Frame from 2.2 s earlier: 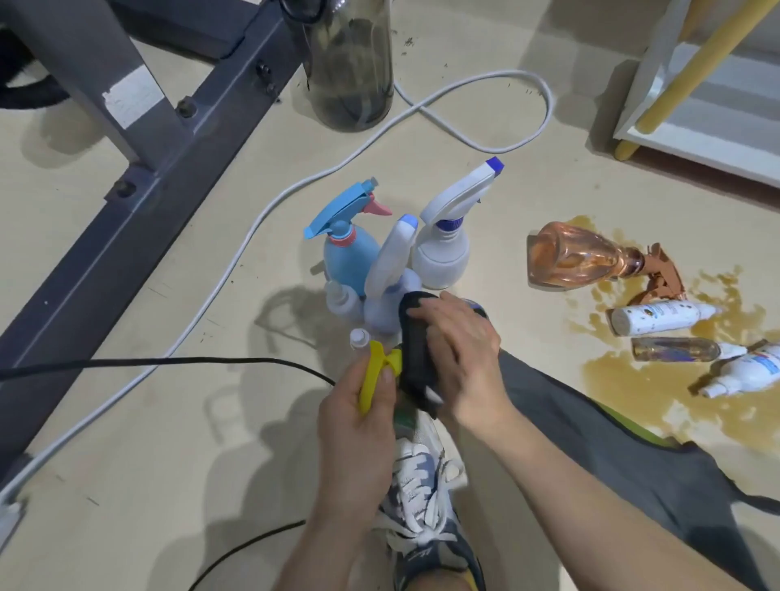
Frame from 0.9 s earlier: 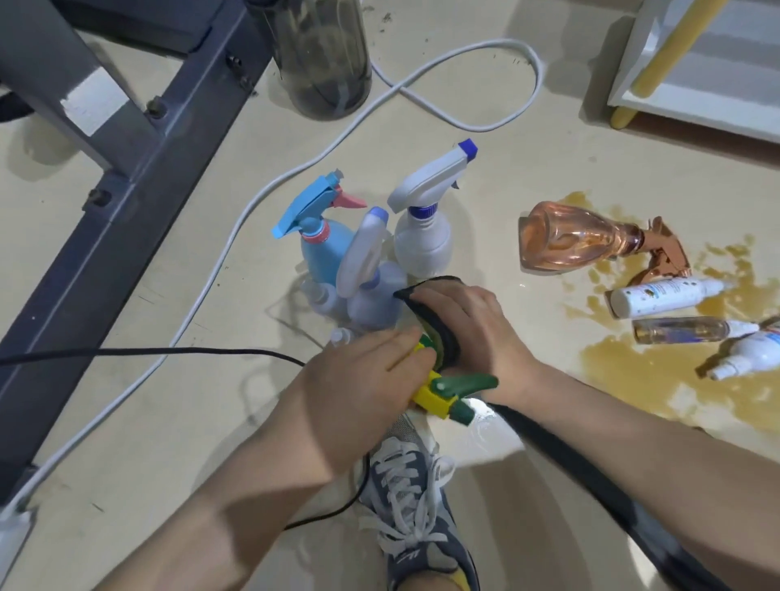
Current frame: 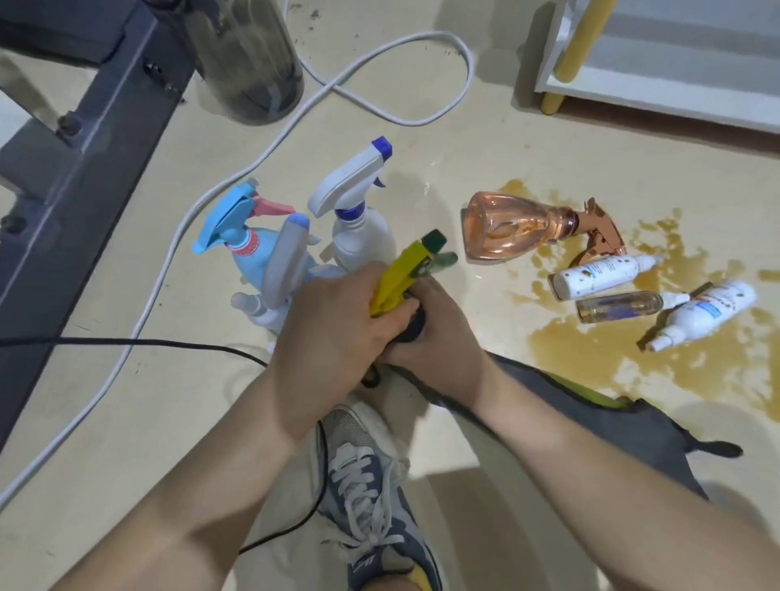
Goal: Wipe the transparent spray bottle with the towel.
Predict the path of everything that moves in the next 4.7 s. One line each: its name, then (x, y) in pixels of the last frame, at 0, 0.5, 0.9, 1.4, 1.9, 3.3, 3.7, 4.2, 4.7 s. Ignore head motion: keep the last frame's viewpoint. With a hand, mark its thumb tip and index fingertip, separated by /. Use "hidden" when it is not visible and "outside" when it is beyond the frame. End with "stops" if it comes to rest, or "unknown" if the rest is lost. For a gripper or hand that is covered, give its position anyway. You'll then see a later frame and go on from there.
transparent spray bottle with yellow-green trigger: (402, 305) (395, 315) (401, 317) (426, 308) (388, 292) (445, 249) (425, 256) (406, 270) (406, 270)
green and gray towel: (573, 414) (585, 441) (596, 444) (609, 449) (590, 442) (603, 431) (600, 430) outside hidden
left hand: (414, 298)/(391, 304) (420, 316)/(392, 303) (396, 323)/(413, 292) (439, 303)/(429, 296) (413, 278)/(390, 296) (443, 216)/(447, 183) (405, 215)/(404, 229) outside unknown
right hand: (376, 346)/(378, 307) (402, 366)/(406, 290) unknown

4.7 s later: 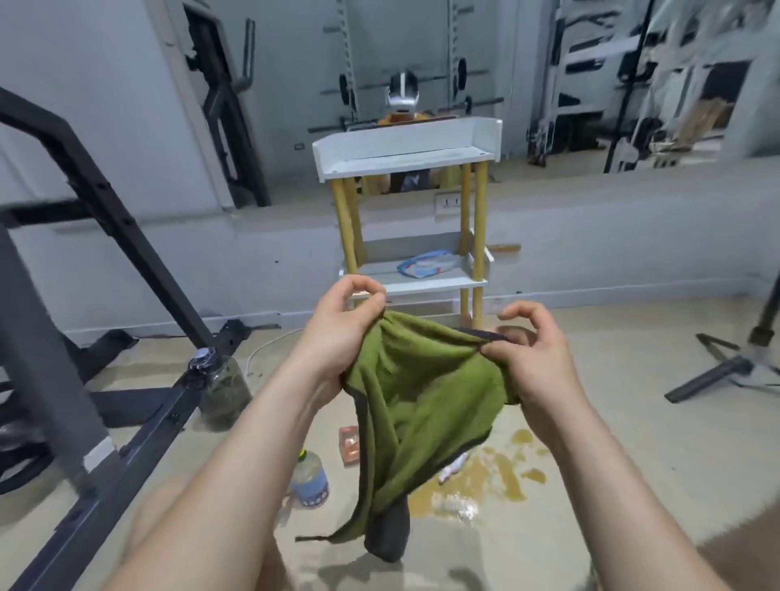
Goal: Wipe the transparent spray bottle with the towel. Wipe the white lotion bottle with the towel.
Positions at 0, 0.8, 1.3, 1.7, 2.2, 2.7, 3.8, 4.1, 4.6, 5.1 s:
green and gray towel: (414, 408) (479, 474) (484, 566) outside outside (468, 584) (430, 450) (479, 486) (482, 509) (462, 586)
white lotion bottle with blue label: (455, 465) (455, 465) (455, 465) (458, 452) (447, 457) hidden (411, 339) (458, 376) (446, 379) (430, 400)
left hand: (390, 294)/(391, 295) (433, 390)/(439, 402) (447, 506)/(454, 506) (454, 452)/(445, 448) (442, 447)/(437, 445) (363, 456)/(355, 464) (413, 316)/(409, 325) (451, 348)/(452, 353) (428, 354)/(440, 357) (408, 372)/(418, 373)
right hand: (488, 349)/(496, 320) (490, 360)/(471, 358) (456, 454)/(450, 440) (480, 472)/(470, 459) (458, 459)/(463, 442) (365, 473)/(370, 454) (410, 374)/(424, 324) (432, 414)/(455, 391) (437, 417)/(448, 382) (460, 425)/(453, 396)

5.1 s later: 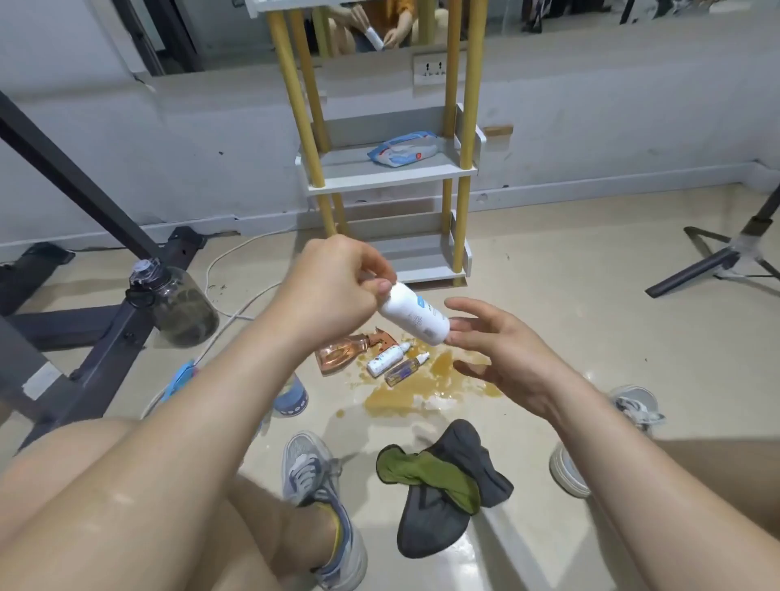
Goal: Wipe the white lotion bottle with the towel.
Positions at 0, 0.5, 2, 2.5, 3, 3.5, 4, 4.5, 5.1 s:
green and gray towel: (444, 485) (444, 485) (431, 401) (424, 411) (382, 462) (270, 417) (280, 417) (287, 438) (281, 440)
white lotion bottle with blue label: (412, 313) (462, 399) (434, 345) (416, 354) (347, 374) (258, 355) (268, 421) (270, 415) (252, 418)
left hand: (384, 281)/(396, 283) (422, 435)/(424, 421) (416, 357)/(423, 369) (410, 366)/(412, 392) (354, 364)/(316, 404) (272, 355)/(274, 363) (281, 432)/(290, 438) (284, 419)/(293, 436) (260, 417)/(271, 426)
right hand: (447, 339)/(439, 307) (452, 404)/(462, 389) (430, 360)/(432, 338) (415, 362)/(409, 349) (347, 354)/(329, 361) (268, 354)/(252, 388) (296, 407)/(288, 403) (299, 410)/(292, 403) (289, 408)/(283, 402)

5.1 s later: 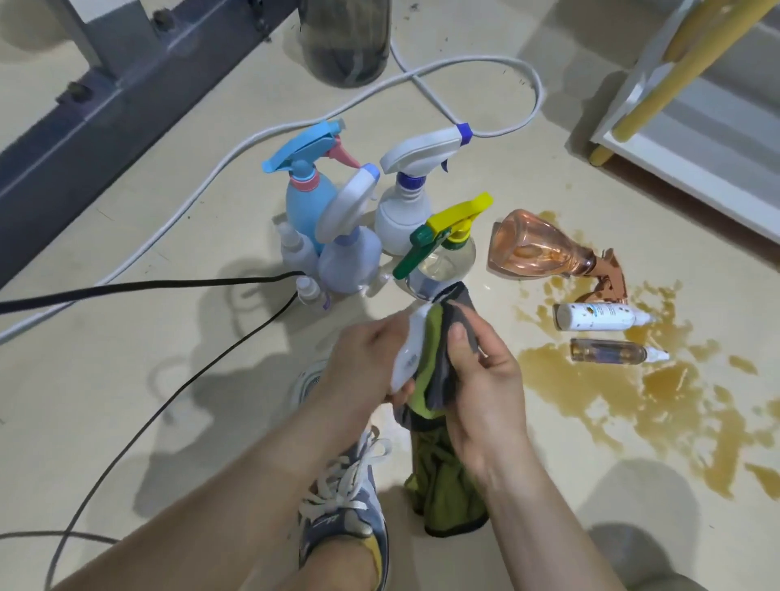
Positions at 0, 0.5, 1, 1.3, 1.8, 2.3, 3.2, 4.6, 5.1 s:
green and gray towel: (439, 426) (445, 424) (446, 447) (448, 447) (461, 443) (449, 431) (448, 435) (420, 412) (456, 465)
white lotion bottle with blue label: (411, 347) (406, 348) (411, 367) (401, 360) (418, 366) (426, 367) (413, 348) (427, 301) (433, 393)
left hand: (402, 311)/(415, 347) (412, 339)/(416, 330) (432, 362)/(430, 347) (392, 321)/(396, 349) (431, 384)/(429, 358) (423, 345)/(428, 390) (437, 363)/(424, 338) (414, 290)/(432, 301) (444, 373)/(428, 302)
right hand: (451, 326)/(444, 307) (459, 326)/(447, 318) (429, 408)/(435, 394) (453, 366)/(450, 345) (461, 401)/(459, 392) (472, 318)/(479, 306) (441, 336)/(452, 326) (427, 363)/(437, 328) (433, 393)/(414, 381)

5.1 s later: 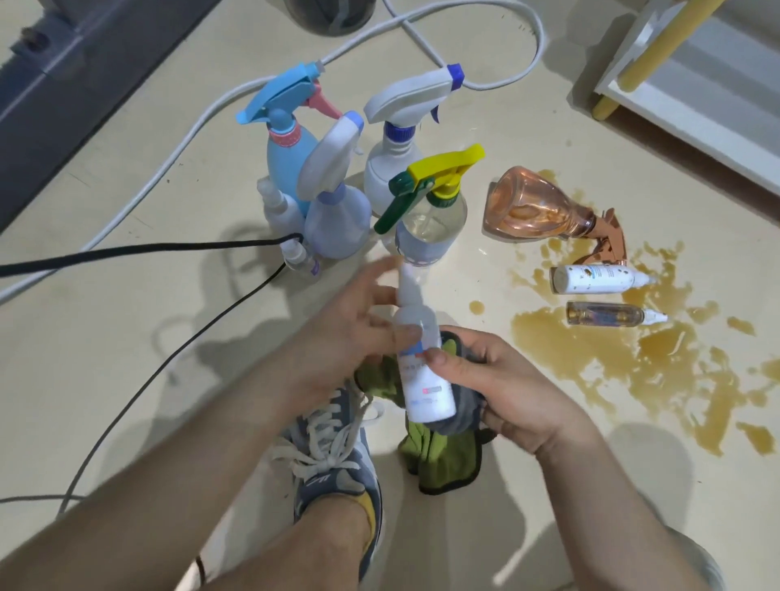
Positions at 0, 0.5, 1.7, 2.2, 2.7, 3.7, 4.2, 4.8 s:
green and gray towel: (445, 426) (432, 415) (430, 414) (432, 424) (435, 420) (434, 398) (434, 407) (435, 365)
white lotion bottle with blue label: (422, 356) (372, 317) (343, 327) (392, 346) (396, 335) (410, 315) (401, 338) (333, 318)
left hand: (432, 335)/(417, 263) (373, 277)/(350, 296) (339, 331)/(347, 299) (388, 359)/(385, 329) (372, 309)/(358, 351) (377, 317)/(380, 351) (376, 334)/(360, 365) (341, 305)/(332, 335)
right hand: (421, 355)/(402, 345) (376, 333)/(380, 300) (357, 347)/(362, 316) (388, 381)/(385, 354) (430, 340)/(428, 312) (430, 318)/(436, 281) (449, 349)/(424, 295) (361, 362)/(338, 290)

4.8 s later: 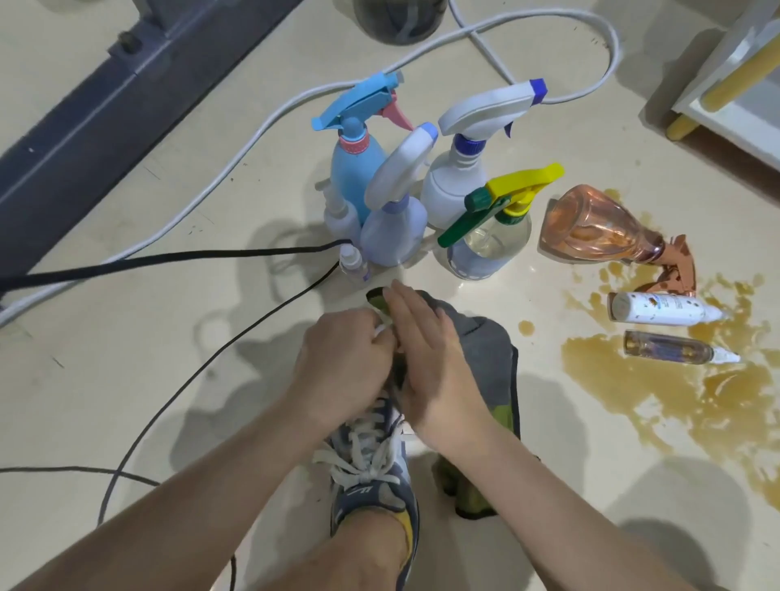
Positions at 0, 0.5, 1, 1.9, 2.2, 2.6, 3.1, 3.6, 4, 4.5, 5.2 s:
green and gray towel: (485, 384) (483, 394) (467, 388) (471, 397) (481, 394) (486, 412) (460, 396) (452, 441) (503, 384) (498, 385) (477, 391)
white lotion bottle with blue label: (385, 327) (381, 325) (404, 314) (449, 294) (461, 295) (479, 298) (467, 304) (454, 312) (443, 295) (449, 276) (423, 316)
left hand: (394, 314)/(382, 343) (364, 293)/(358, 319) (370, 321)/(370, 341) (460, 301)/(454, 280) (478, 278)/(459, 290) (485, 298)/(454, 306) (455, 276)/(447, 303) (447, 302)/(435, 321) (433, 285)/(428, 304) (420, 302)/(442, 322) (437, 338)/(431, 297)
right hand: (407, 373)/(390, 298) (412, 343)/(385, 286) (380, 359)/(356, 306) (455, 314)/(470, 267) (495, 296)/(491, 283) (502, 301)/(491, 282) (486, 312)/(477, 289) (455, 322)/(444, 318) (441, 321)/(431, 289) (429, 316)/(405, 262) (467, 282)/(464, 275)

